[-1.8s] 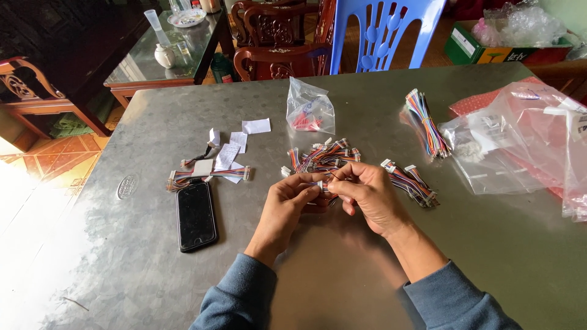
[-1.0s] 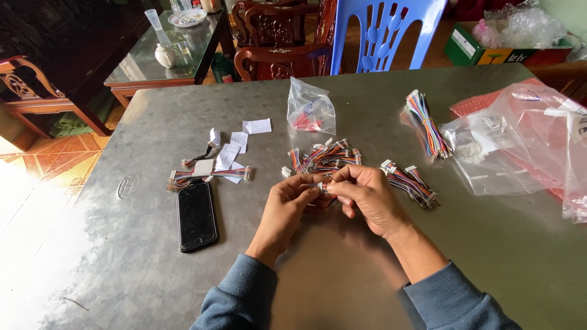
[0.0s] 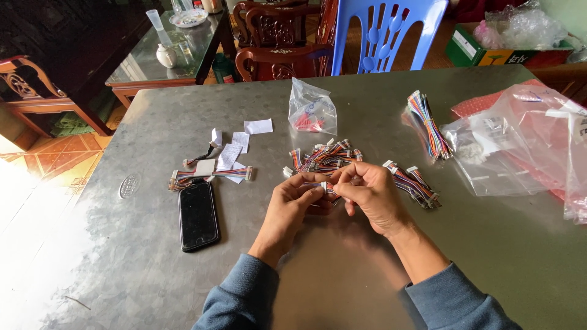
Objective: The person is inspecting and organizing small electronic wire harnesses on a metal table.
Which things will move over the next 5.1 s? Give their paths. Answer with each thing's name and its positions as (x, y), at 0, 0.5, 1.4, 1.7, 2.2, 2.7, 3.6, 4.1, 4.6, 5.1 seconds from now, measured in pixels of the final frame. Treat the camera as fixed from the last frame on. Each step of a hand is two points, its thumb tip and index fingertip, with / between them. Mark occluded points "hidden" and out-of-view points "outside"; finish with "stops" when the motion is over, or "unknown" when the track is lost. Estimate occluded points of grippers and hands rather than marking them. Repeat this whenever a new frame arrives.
multicolored wire harness: (330, 191) (330, 192) (326, 192) (329, 191) (386, 188) hidden hidden hidden hidden hidden
multicolored wire harness: hidden hidden hidden hidden hidden (330, 194) (324, 173) (352, 169) (357, 165) (350, 169)
small white connector housing: hidden hidden hidden hidden (302, 196) hidden hidden hidden (307, 208) (312, 195)
left hand: (323, 189)/(328, 179) (323, 189)/(329, 180) (318, 191)/(325, 182) (324, 193)/(329, 180) (283, 190)/(287, 180) (303, 193)/(308, 187) (321, 185)/(322, 185) (312, 198)/(309, 195) (319, 212)/(310, 205) (323, 197)/(322, 192)
right hand: (337, 190)/(339, 189) (337, 193)/(338, 192) (328, 189)/(330, 190) (331, 189)/(332, 187) (398, 169)/(403, 164) (340, 188)/(338, 183) (324, 181)/(326, 182) (339, 167)/(338, 169) (344, 169)/(345, 170) (336, 177)/(338, 177)

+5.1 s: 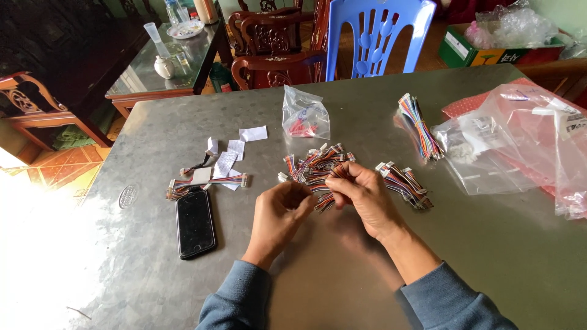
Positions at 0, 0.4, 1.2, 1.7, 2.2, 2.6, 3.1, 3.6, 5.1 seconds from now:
multicolored wire harness: (339, 173) (327, 180) (326, 185) (323, 186) (329, 181) (330, 181) (328, 184) stops
small white connector housing: (304, 200) (307, 189) (308, 185) (305, 187) (314, 188) stops
left hand: (314, 202)/(313, 196) (315, 190)/(310, 184) (306, 186)/(310, 176) (308, 189)/(312, 178) (312, 187)/(316, 182) (314, 193)/(317, 176) (313, 195)/(315, 180) (315, 189)/(318, 184) (316, 197)/(318, 180)
right hand: (326, 182)/(328, 182) (311, 189)/(314, 189) (314, 192)/(320, 191) (312, 196)/(315, 195) (318, 190)/(324, 191) (322, 192)/(328, 192) (316, 196)/(322, 193) stops

